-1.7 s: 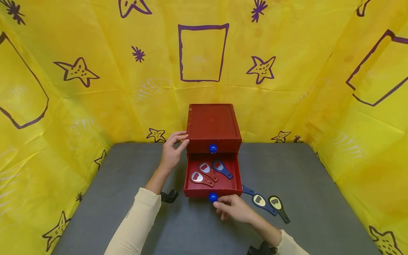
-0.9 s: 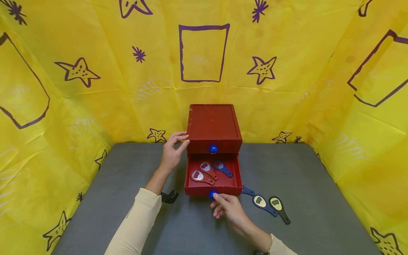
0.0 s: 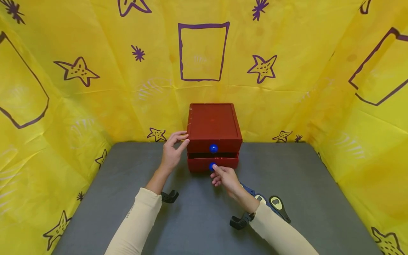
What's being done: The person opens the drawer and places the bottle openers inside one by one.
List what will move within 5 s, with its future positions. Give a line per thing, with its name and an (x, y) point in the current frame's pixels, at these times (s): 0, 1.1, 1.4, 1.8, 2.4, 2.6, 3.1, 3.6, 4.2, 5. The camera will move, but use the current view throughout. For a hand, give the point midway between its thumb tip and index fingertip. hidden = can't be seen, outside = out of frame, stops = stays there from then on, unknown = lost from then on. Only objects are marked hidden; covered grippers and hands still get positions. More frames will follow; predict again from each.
red drawer with blue knob: hidden (212, 168) (212, 168) (212, 169) (213, 174) (213, 176) (213, 181) (212, 184) stops
right hand: (209, 171) (211, 172) (212, 173) (209, 174) (210, 184) (209, 190) (210, 200) (209, 206) (215, 212) (244, 190)

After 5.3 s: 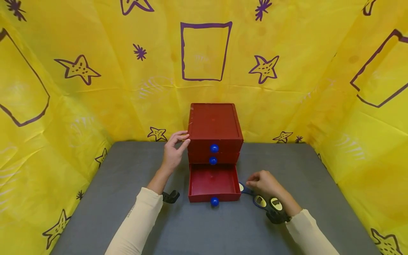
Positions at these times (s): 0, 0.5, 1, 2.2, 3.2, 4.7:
blue bottle opener: (244, 189) (244, 189) (245, 190) (255, 175) (238, 170) (204, 185)
right hand: (246, 186) (249, 193) (249, 195) (264, 182) (246, 177) (209, 192)

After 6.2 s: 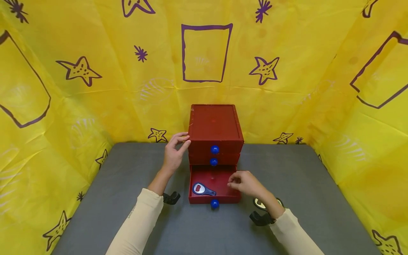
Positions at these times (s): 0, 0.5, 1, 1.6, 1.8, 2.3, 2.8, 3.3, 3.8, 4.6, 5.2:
black bottle opener: (280, 203) (280, 203) (280, 203) (280, 203) (279, 208) (277, 204) (277, 203) (274, 198) (263, 190) (236, 176) (212, 177)
right hand: (227, 187) (252, 189) (276, 204) (287, 224) (287, 223) (287, 217) (287, 215) (284, 211) (270, 200) (243, 185) (218, 184)

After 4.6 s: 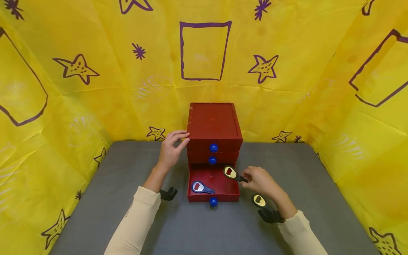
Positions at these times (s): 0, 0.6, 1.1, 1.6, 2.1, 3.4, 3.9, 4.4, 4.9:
black bottle opener: (235, 175) (211, 176) (207, 176) stops
right hand: (241, 184) (217, 183) (211, 184) (208, 183) (213, 182) (258, 195) (269, 214) stops

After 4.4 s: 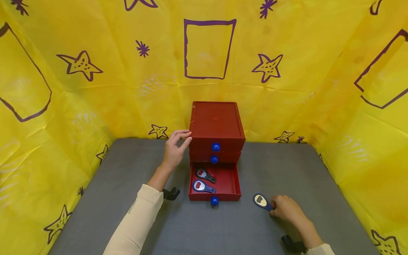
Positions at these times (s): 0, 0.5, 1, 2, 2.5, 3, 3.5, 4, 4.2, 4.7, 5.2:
blue bottle opener: (264, 203) (263, 202) (261, 197) (253, 183) (246, 178) (239, 175) (231, 174) (226, 174) (224, 174) (223, 176) (222, 179)
right hand: (272, 215) (272, 215) (270, 210) (259, 195) (253, 189) (245, 185) (237, 184) (231, 185) (229, 185) (227, 186) (225, 186)

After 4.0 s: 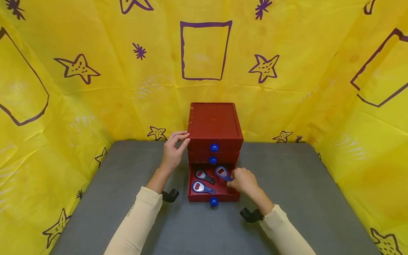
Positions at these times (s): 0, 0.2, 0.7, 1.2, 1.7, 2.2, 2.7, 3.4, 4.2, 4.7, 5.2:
right hand: (230, 185) (227, 186) (226, 186) (224, 187) (221, 185) (223, 187) (221, 194) (216, 209) (211, 202) (210, 201) (208, 195)

